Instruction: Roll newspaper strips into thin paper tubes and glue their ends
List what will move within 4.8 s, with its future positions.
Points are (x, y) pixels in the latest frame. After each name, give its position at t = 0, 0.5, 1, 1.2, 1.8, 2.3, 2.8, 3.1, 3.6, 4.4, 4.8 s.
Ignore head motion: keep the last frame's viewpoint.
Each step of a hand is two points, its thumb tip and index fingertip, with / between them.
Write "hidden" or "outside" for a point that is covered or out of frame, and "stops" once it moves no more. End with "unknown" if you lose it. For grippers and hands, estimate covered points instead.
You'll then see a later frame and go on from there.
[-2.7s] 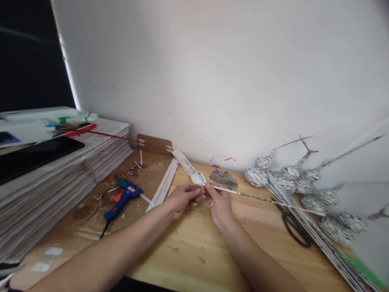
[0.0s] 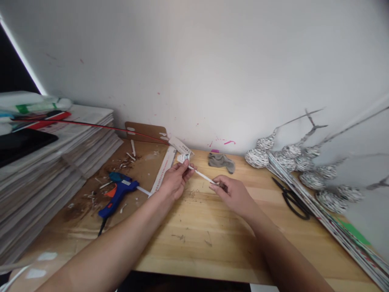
rolled newspaper tube with strip end: (209, 180) (206, 182) (202, 180) (202, 180) (207, 185) (206, 187) (206, 187) (208, 189) (208, 189) (210, 189) (205, 185)
right hand: (214, 184)/(212, 188) (210, 186)/(208, 189) (203, 183)/(205, 189) (203, 180)/(203, 188) (211, 187)/(209, 197) (207, 192)/(210, 199) (207, 190)/(210, 198) (210, 186)/(207, 200) (210, 187)/(208, 197) (212, 188)/(206, 198) (207, 188)/(209, 196)

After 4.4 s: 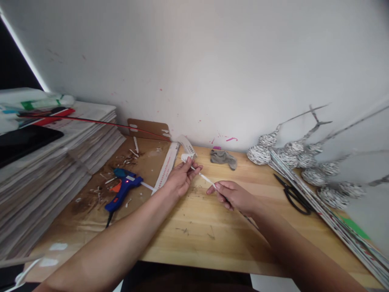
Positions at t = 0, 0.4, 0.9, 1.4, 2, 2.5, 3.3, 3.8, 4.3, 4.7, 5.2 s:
rolled newspaper tube with strip end: (213, 185) (208, 181) (206, 180) (206, 180) (216, 192) (217, 192) (216, 191) (213, 186) (203, 178) (203, 178) (209, 187)
right hand: (215, 183)/(209, 193) (210, 184)/(211, 191) (209, 182)/(207, 188) (209, 181)/(209, 189) (218, 188)/(211, 201) (219, 190)/(216, 202) (221, 191)/(215, 204) (215, 191)/(213, 184) (204, 180)/(205, 186) (202, 179)/(203, 188) (213, 189)/(212, 199)

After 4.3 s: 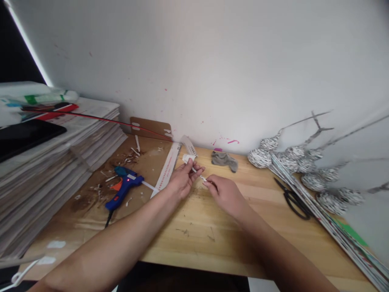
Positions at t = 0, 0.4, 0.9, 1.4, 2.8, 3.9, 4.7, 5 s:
rolled newspaper tube with strip end: (205, 180) (204, 179) (210, 188) (219, 198) (216, 190) (207, 184) stops
right hand: (206, 182)/(206, 188) (204, 181)/(204, 189) (215, 191)/(213, 201) (224, 195)/(219, 209) (218, 194)/(217, 198) (207, 187)/(208, 192) (206, 184)/(209, 191) (208, 183)/(211, 191)

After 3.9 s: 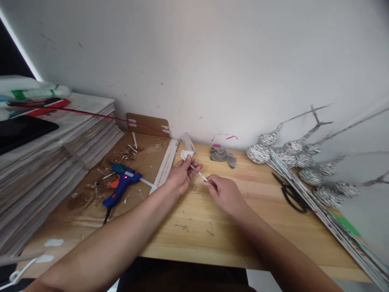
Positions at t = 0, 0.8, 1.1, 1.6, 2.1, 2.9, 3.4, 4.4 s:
rolled newspaper tube with strip end: (205, 179) (204, 177) (206, 178) (220, 187) (218, 186) (205, 171) (204, 171) (207, 176)
left hand: (190, 156)/(192, 160) (191, 158)/(195, 161) (194, 160)/(197, 162) (196, 161)/(198, 162) (196, 161)/(198, 163) (197, 161)/(197, 161) (195, 160)/(196, 160) (192, 157)/(193, 158)
right hand: (206, 182)/(207, 188) (205, 180)/(208, 187) (206, 178)/(209, 186) (219, 156)/(223, 152) (218, 153)/(221, 150) (203, 174)/(204, 176) (204, 172)/(205, 176) (206, 176)/(209, 190)

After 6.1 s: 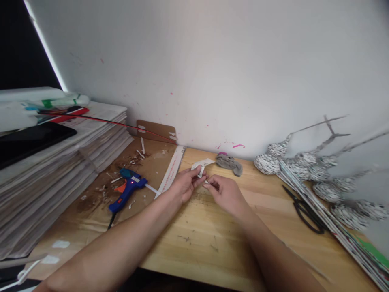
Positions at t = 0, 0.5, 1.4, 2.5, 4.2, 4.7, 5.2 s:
rolled newspaper tube with strip end: (209, 184) (210, 185) (209, 187) (213, 188) (230, 199) (250, 210) (242, 213)
right hand: (206, 185)/(208, 189) (207, 184)/(206, 191) (205, 186)/(207, 191) (206, 184)/(207, 189) (212, 209)/(209, 201) (208, 183)/(207, 187) (207, 181)/(208, 185)

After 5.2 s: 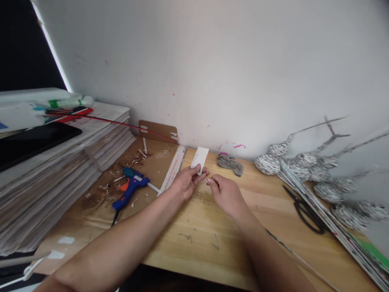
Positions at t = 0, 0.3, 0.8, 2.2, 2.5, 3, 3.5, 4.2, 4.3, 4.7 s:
rolled newspaper tube with strip end: (243, 213) (210, 185) (245, 216) (246, 216) (243, 214) (252, 219) (261, 227) (260, 221) (262, 224) (257, 226)

